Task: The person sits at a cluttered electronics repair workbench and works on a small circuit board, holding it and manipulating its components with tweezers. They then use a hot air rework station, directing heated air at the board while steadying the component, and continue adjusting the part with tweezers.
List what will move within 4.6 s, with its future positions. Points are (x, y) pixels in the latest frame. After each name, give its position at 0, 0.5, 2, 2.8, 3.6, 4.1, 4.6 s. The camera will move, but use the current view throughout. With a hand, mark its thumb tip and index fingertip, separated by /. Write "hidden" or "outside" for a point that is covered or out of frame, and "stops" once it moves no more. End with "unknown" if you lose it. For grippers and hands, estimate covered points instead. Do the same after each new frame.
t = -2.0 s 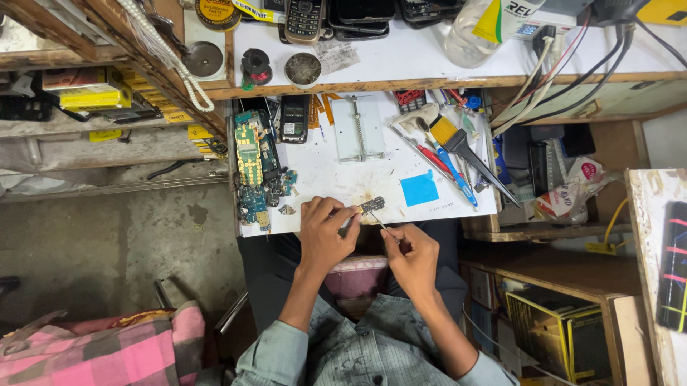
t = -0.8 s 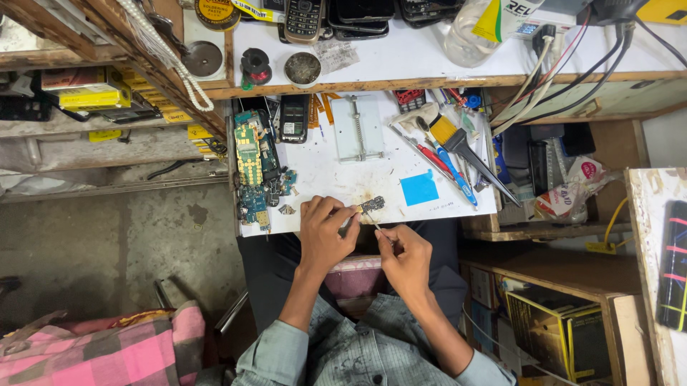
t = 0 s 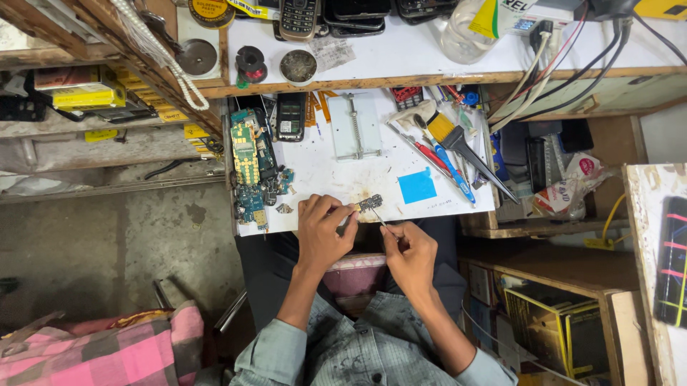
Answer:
thin metal blade: (379, 218) (378, 217) (406, 212) (390, 122) (346, 60) stops
right hand: (385, 229)/(389, 230) (385, 225)/(388, 222) (411, 207)/(403, 211) (393, 138)/(394, 133) (379, 94)/(379, 89) (371, 155)/(365, 140) (375, 153)/(369, 146)

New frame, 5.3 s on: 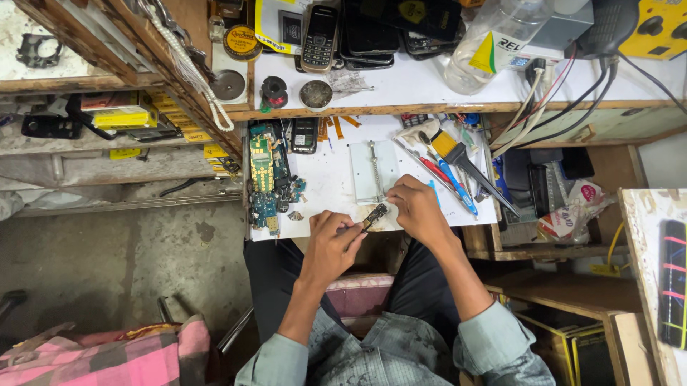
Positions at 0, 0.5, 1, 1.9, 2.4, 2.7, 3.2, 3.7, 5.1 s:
small circuit board: (375, 216) (374, 225) (375, 225) (376, 241) stops
metal circuit board holder: (375, 172) (377, 182) (377, 183) (370, 199) stops
left hand: (363, 238)/(363, 228) (377, 246)/(372, 241) (370, 236)/(371, 237) (372, 253)/(373, 255) (372, 251)/(375, 252) (373, 251)/(377, 252) (372, 252)/(376, 253) (372, 251)/(376, 252) (367, 245)/(372, 253)
right hand: (395, 201)/(389, 196) (391, 213)/(387, 206) (394, 217)/(387, 208) (392, 232)/(382, 224) (391, 236)/(383, 229) (391, 234)/(382, 226) (390, 232)/(381, 224) (388, 230)/(380, 222) (387, 229)/(383, 213)

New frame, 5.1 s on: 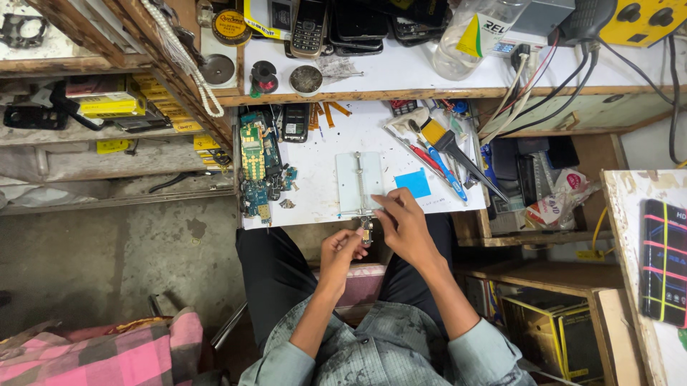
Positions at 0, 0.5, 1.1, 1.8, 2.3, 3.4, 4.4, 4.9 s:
left hand: (359, 231)/(364, 239) (338, 226)/(343, 232) (318, 256)/(345, 248) (350, 220)/(354, 206) (346, 216)/(353, 206) (348, 218)/(352, 204) (316, 227)/(304, 251) (317, 226)/(315, 244)
right hand: (378, 213)/(374, 197) (404, 205)/(405, 212) (348, 320)/(346, 275) (368, 239)/(367, 237) (368, 240)/(369, 236) (367, 240)/(370, 231) (449, 186)/(456, 200) (479, 188)/(485, 182)

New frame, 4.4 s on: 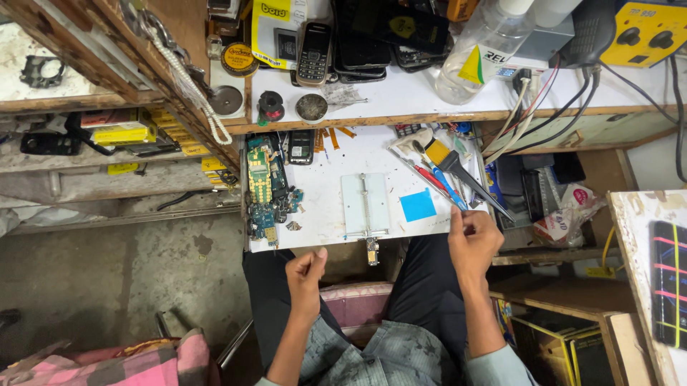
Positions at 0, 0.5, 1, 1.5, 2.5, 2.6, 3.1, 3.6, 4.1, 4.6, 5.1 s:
metal tweezers: hidden (466, 199) (474, 196) (493, 210) (351, 238) (351, 242) (338, 237) stops
left hand: (322, 251)/(311, 275) (323, 249)/(322, 266) (322, 248)/(326, 262) (365, 250)/(363, 262) (355, 243)/(356, 237) (352, 247)/(353, 241) (341, 242)/(342, 237) stops
right hand: (455, 209)/(462, 222) (485, 210)/(490, 204) (495, 218)/(494, 213) (514, 225)/(513, 228) (644, 112)/(652, 115) outside (630, 36)/outside (634, 52)/outside (648, 48)/outside (674, 30)/outside outside

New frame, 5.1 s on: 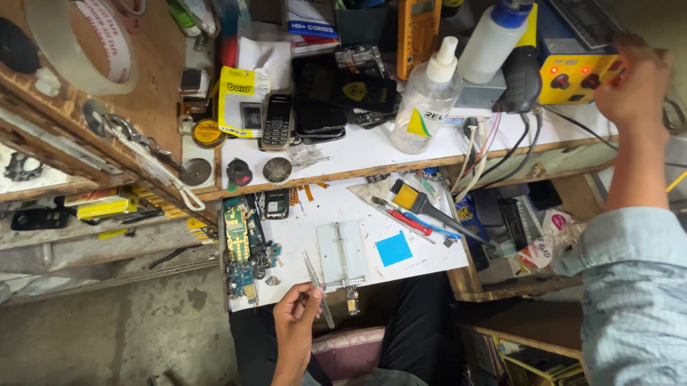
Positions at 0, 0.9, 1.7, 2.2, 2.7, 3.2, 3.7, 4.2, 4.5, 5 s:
metal tweezers: (318, 289) (312, 294) (312, 303) (314, 308) (311, 306) (303, 316) (269, 316) (269, 311) (275, 315) (276, 316)
black and yellow hot air gun: (524, 45) (523, 44) (584, 91) (554, 240) (496, 328) (387, 351) (346, 337) stops
left hand: (318, 291)/(321, 288) (312, 295)/(316, 293) (312, 307)/(315, 305) (313, 314)/(320, 309) (313, 315)/(318, 306) (306, 322)/(312, 316) (265, 341)/(270, 302) (273, 334)/(268, 307) (279, 336)/(275, 308) (283, 337)/(277, 307)
right hand: (614, 70)/(612, 35) (517, 83)/(551, 57) (554, 149)/(561, 134) (516, 275)/(545, 257) (450, 329)/(474, 309) (367, 354)/(373, 341) (360, 337)/(351, 323) (357, 333)/(348, 316) (357, 333)/(348, 320) (356, 335)/(347, 321)

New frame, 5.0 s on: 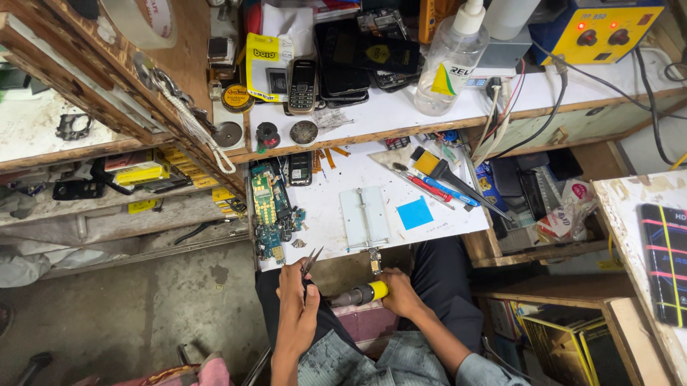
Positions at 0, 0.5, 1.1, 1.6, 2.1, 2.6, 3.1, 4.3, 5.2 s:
metal tweezers: (308, 267) (302, 267) (296, 285) (344, 279) (339, 275) (335, 273) (329, 273) (317, 250) (303, 255)
left hand: (316, 284)/(308, 260) (306, 285)/(301, 260) (306, 290)/(305, 275) (361, 296)/(346, 275) (352, 291)/(341, 270) (346, 288)/(337, 269) (341, 285)/(332, 267) (323, 253)/(331, 249) (312, 255)/(310, 243)
right hand: (379, 293)/(371, 281) (379, 296)/(371, 280) (367, 301)/(367, 286) (366, 299)/(368, 289) (373, 302)/(369, 289) (379, 303)/(369, 291) (374, 301)/(370, 288) (370, 298)/(364, 285) (370, 294)/(364, 279)

